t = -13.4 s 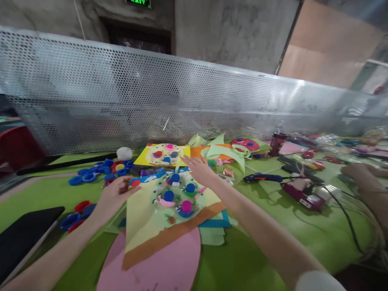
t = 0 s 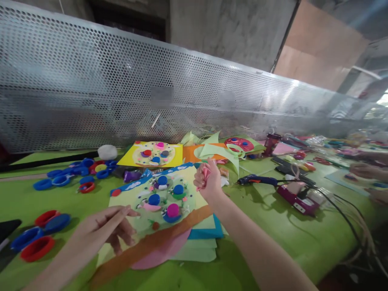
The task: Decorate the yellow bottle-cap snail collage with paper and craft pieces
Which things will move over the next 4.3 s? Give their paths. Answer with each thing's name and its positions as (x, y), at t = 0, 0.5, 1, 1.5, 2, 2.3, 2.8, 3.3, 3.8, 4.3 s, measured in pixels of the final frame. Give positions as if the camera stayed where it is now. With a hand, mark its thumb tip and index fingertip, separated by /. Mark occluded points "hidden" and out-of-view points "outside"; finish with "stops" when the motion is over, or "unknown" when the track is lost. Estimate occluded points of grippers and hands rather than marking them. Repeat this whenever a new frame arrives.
left hand: (134, 209)/(136, 217) (137, 219)/(140, 227) (139, 230)/(141, 234) (137, 223)/(138, 233) (139, 233)/(150, 207) (137, 241)/(153, 206) (135, 248)/(151, 209) (131, 252)/(150, 209) (133, 251)/(143, 203) (128, 256)/(140, 204)
right hand: (208, 156)/(205, 171) (205, 155)/(209, 169) (193, 164)/(200, 155) (208, 148)/(204, 166) (215, 149)/(203, 156) (203, 153)/(196, 163) (201, 155)/(195, 164) stops

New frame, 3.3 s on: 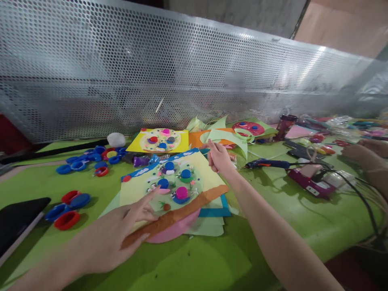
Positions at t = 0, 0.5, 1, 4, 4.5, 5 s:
yellow bottle-cap snail collage: (170, 186) (170, 186) (170, 186) (170, 186) (168, 193) (168, 174)
left hand: (144, 225)/(158, 189) (145, 225)/(151, 184) (141, 229)/(148, 185) unknown
right hand: (206, 138)/(200, 148) (206, 139)/(200, 148) (206, 139)/(200, 148) (206, 165)/(207, 161) (196, 164)/(197, 161) (201, 149)/(199, 149)

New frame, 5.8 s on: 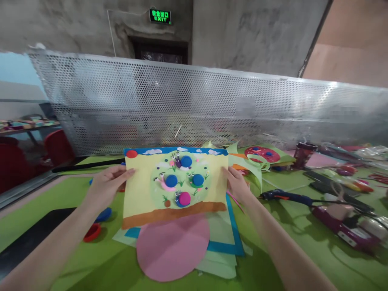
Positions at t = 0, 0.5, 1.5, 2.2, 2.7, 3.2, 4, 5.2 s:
yellow bottle-cap snail collage: (177, 185) (177, 196) (174, 198) (166, 198) (181, 220) (173, 224) stops
left hand: (138, 170)/(134, 169) (132, 171)/(130, 170) (129, 171)/(126, 172) (126, 169)/(123, 170) (147, 199)/(137, 204) (195, 258)/(196, 211) (180, 225)/(182, 200) (139, 187)/(149, 175)
right hand: (222, 168)/(216, 168) (235, 162)/(231, 164) unknown

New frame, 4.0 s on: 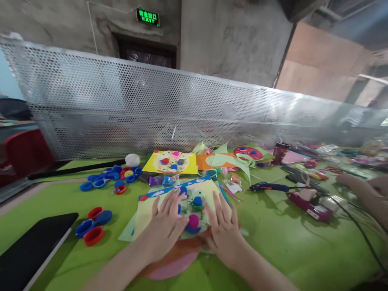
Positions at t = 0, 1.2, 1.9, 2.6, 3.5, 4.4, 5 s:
black clay in clear plastic bag: (144, 176) hidden (144, 168) (196, 199) (192, 192) (199, 200) (196, 203)
left hand: (185, 217)/(184, 195) (138, 187)/(147, 175) (136, 170)/(138, 154) (189, 207)/(185, 217) (184, 206)/(184, 216) (179, 208)/(165, 175) (182, 210)/(178, 187)
right hand: (200, 221)/(204, 194) (212, 189)/(217, 176) (213, 176)/(209, 173) (192, 208)/(203, 213) (194, 203)/(199, 201) (193, 211)/(191, 206) (192, 213)/(190, 207)

